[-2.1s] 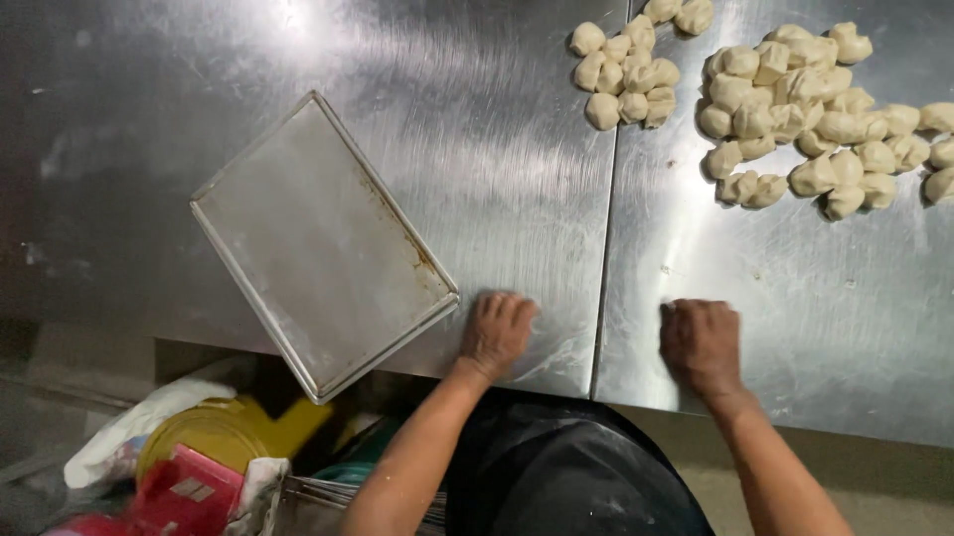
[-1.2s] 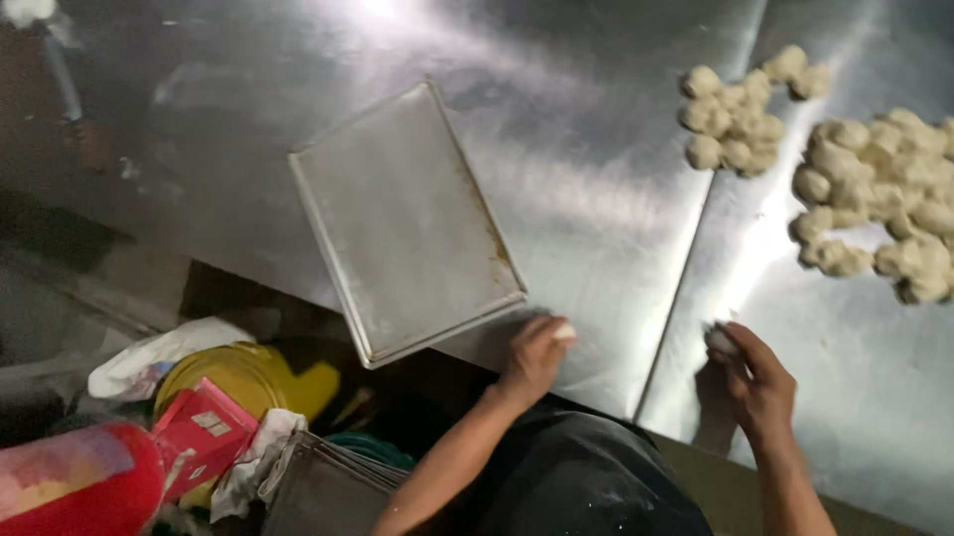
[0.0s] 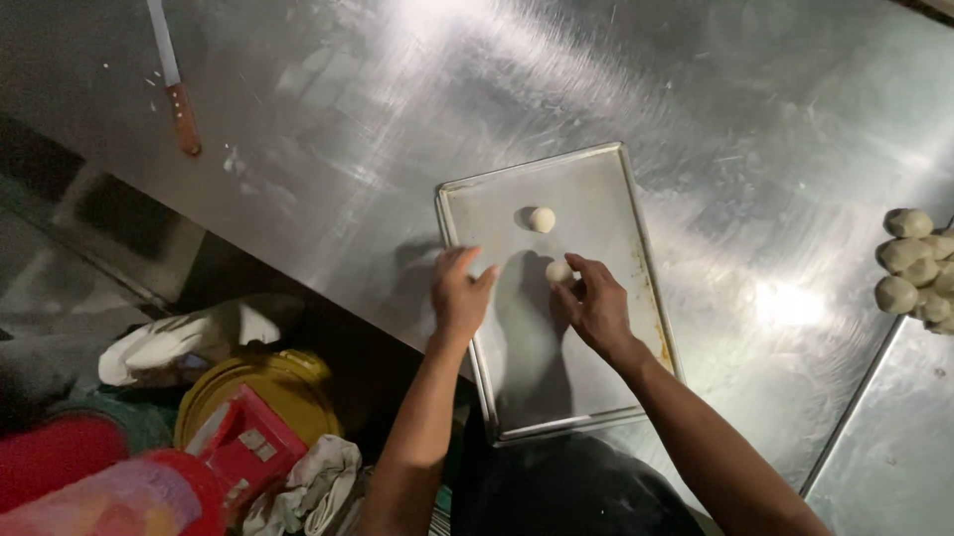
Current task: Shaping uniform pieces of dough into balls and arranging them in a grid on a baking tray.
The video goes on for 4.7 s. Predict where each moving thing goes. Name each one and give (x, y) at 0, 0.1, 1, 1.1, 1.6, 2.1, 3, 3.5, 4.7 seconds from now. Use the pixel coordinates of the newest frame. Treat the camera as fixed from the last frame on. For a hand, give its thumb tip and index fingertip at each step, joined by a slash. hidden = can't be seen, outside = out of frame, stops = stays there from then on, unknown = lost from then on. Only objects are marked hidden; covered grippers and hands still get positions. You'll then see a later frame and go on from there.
dough ball: hidden hidden hidden outside outside (834, 462) hidden hidden hidden
dough ball: hidden hidden hidden hidden outside (887, 487) hidden hidden hidden
left hand: (496, 271)/(477, 249) (463, 299)/(447, 282) (461, 399)/(446, 392) (486, 415)/(470, 406) (649, 392)/(640, 378) (844, 460)/(841, 452) (848, 438)/(861, 421) (741, 415)/(750, 398) (846, 418)/(867, 407)
right hand: (557, 285)/(569, 254) (548, 281)/(561, 253) (920, 284)/outside (941, 277)/outside outside (877, 489)/(863, 474) (894, 447)/(907, 447) (922, 490)/(936, 491) (908, 421)/(925, 405)

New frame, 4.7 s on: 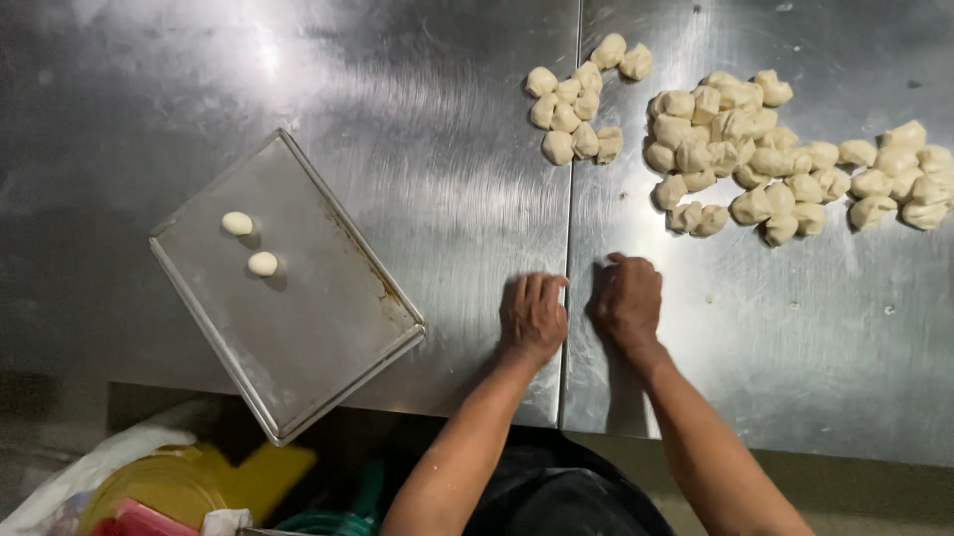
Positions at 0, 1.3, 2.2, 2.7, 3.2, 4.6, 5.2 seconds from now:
dough ball: hidden hidden (310, 341) (280, 315) (247, 319) (273, 324) (273, 324)
dough ball: hidden hidden (592, 334) (256, 356) (259, 360) (305, 365) (305, 365)
dough ball: (584, 141) (584, 141) (584, 141) (584, 141) (584, 141) (597, 220) (498, 364)
dough ball: (608, 144) (608, 144) (608, 144) (608, 144) (608, 144) (618, 221) (677, 386)
left hand: (554, 300)/(563, 282) (499, 298)/(502, 283) (340, 341)/(312, 325) (309, 321)/(296, 305) (289, 318)/(273, 317) (425, 335)/(424, 324) (520, 354)/(511, 359)
right hand: (612, 278)/(612, 257) (658, 305)/(660, 285) (596, 330)/(610, 301) (308, 367)/(301, 336) (311, 377)/(300, 342) (596, 224)/(618, 212) (660, 382)/(682, 363)

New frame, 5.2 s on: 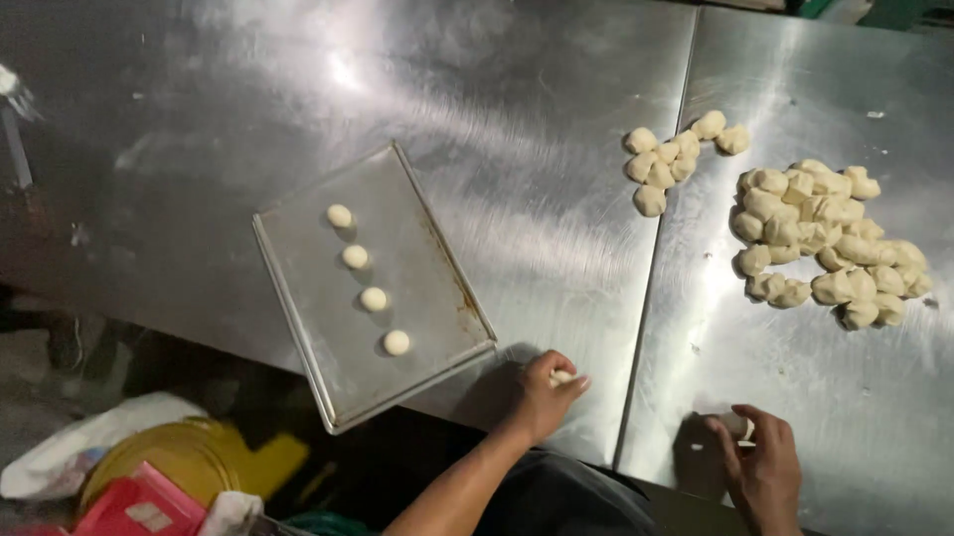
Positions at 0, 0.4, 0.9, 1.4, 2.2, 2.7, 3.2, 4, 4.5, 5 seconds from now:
dough ball: (562, 378) hidden hidden hidden hidden hidden hidden hidden hidden (346, 317)
dough ball: (736, 427) hidden hidden hidden hidden hidden hidden hidden hidden (501, 272)
left hand: (579, 374)/(569, 378) (558, 358)/(548, 348) (597, 368)/(605, 357) (545, 328)/(546, 308) (542, 373)/(540, 358) (612, 301)/(618, 286) (553, 346)/(557, 334) (546, 337)/(551, 319) (583, 394)/(598, 396) (312, 321)/(290, 303)
right hand: (715, 423)/(737, 409) (711, 369)/(718, 363) (655, 349)/(655, 340) (696, 324)/(701, 316) (723, 388)/(728, 374) (644, 281)/(650, 268) (728, 354)/(734, 346) (724, 338)/(732, 325) (664, 372)/(667, 345) (462, 286)/(469, 258)

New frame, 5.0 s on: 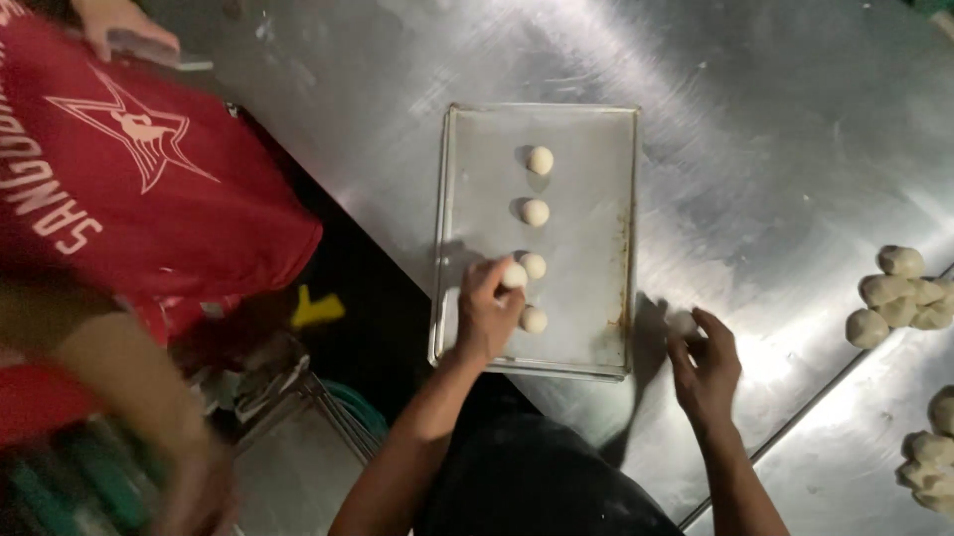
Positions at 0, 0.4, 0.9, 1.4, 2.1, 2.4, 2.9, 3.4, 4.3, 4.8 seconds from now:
dough ball: (511, 274) (478, 151) (492, 138) (494, 149) stops
dough ball: (683, 323) (585, 157) (590, 144) (594, 154) stops
dough ball: (882, 290) hidden hidden hidden hidden hidden (748, 335) (717, 448) hidden hidden
dough ball: (900, 262) hidden hidden hidden hidden hidden (772, 332) (781, 463) hidden hidden
left hand: (517, 286)/(512, 259) (481, 155)/(466, 130) (487, 147)/(479, 127) (424, 213)/(398, 195) (434, 206)/(411, 188) (436, 205)/(413, 189) (470, 235)/(472, 219) (712, 463)/(727, 424) (765, 444)/(757, 429) (685, 505)/(698, 493)
right hand: (673, 336)/(694, 312) (570, 158)/(582, 133) (571, 144)/(580, 120) (793, 279)/(820, 255) (862, 283)/(918, 255) (868, 292)/(907, 288) (754, 334)/(788, 333) (793, 476)/(807, 466) (837, 496)/(853, 507) outside

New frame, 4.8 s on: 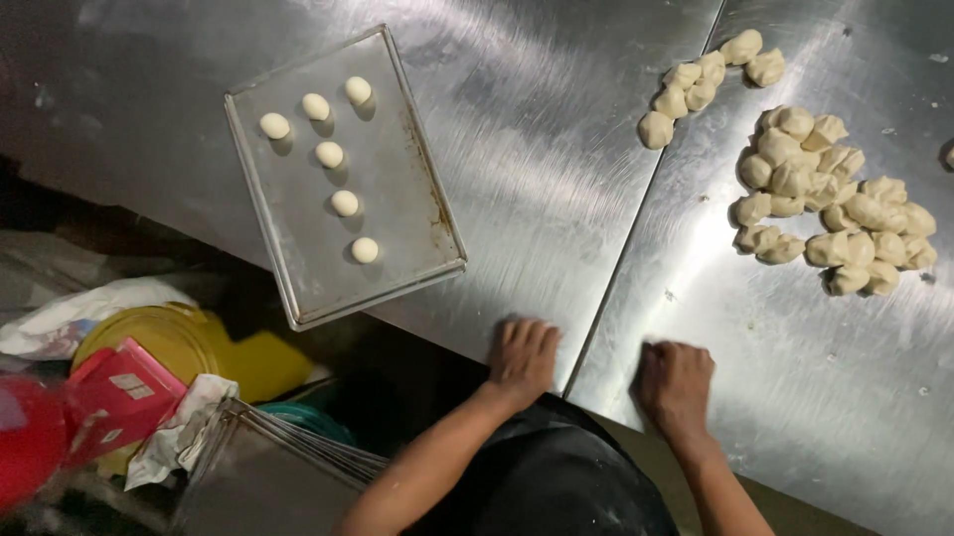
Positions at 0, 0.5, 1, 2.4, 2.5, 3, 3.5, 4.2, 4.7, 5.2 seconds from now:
dough ball: hidden hidden hidden hidden hidden (497, 297) (270, 179) (277, 159) stops
dough ball: hidden hidden hidden hidden hidden (664, 293) (373, 143) (366, 126) stops
dough ball: (699, 95) (699, 95) (699, 95) (699, 95) (699, 95) (699, 95) (699, 95) (699, 95) (699, 95) (678, 94)
left hand: (552, 348)/(558, 332) (574, 249)/(580, 228) (540, 341)/(551, 323) (610, 265)/(625, 232) (623, 284)/(635, 245) (496, 291)/(489, 279) (283, 182)/(254, 165) (241, 113)/(219, 79) (254, 135)/(218, 110) (339, 183)/(324, 164)
right hand: (647, 355)/(656, 348) (664, 251)/(674, 249) (651, 348)/(655, 336) (685, 260)/(703, 238) (668, 257)/(688, 238) (652, 298)/(675, 279) (353, 147)/(359, 116) (341, 153)/(345, 101) (670, 148)/(700, 130) (638, 92)/(674, 81)

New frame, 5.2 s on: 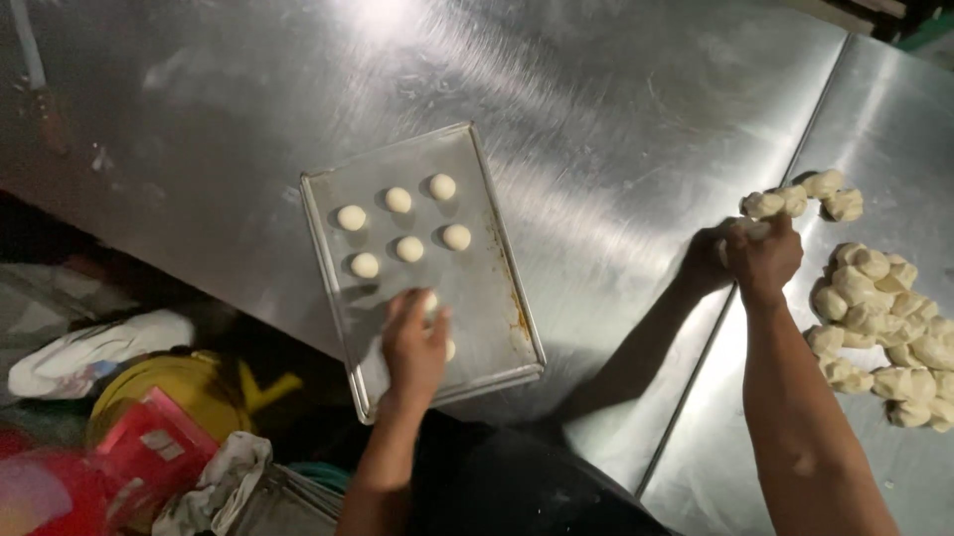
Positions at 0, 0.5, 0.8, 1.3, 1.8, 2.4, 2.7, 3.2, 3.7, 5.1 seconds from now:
dough ball: (736, 231) (633, 368) (580, 427) hidden hidden hidden hidden hidden hidden hidden
dough ball: (760, 229) (697, 413) hidden hidden hidden hidden hidden hidden hidden hidden
left hand: (447, 309)/(434, 288) (652, 381)/(645, 358) (587, 441)/(594, 431) (675, 377)/(667, 366) (592, 429)/(594, 419) (665, 348)/(674, 330) (613, 427)/(626, 414) (660, 325)/(667, 316) (636, 420)/(645, 413) (622, 353)/(630, 336)
right hand: (727, 228)/(761, 222) (705, 422)/(711, 398) (757, 491)/(765, 488) (735, 394)/(748, 388) (729, 512)/(740, 502) (719, 362)/(727, 355) (714, 452)/(721, 446) (762, 378)/(768, 377) (730, 445)/(737, 440) (769, 402)/(786, 391)

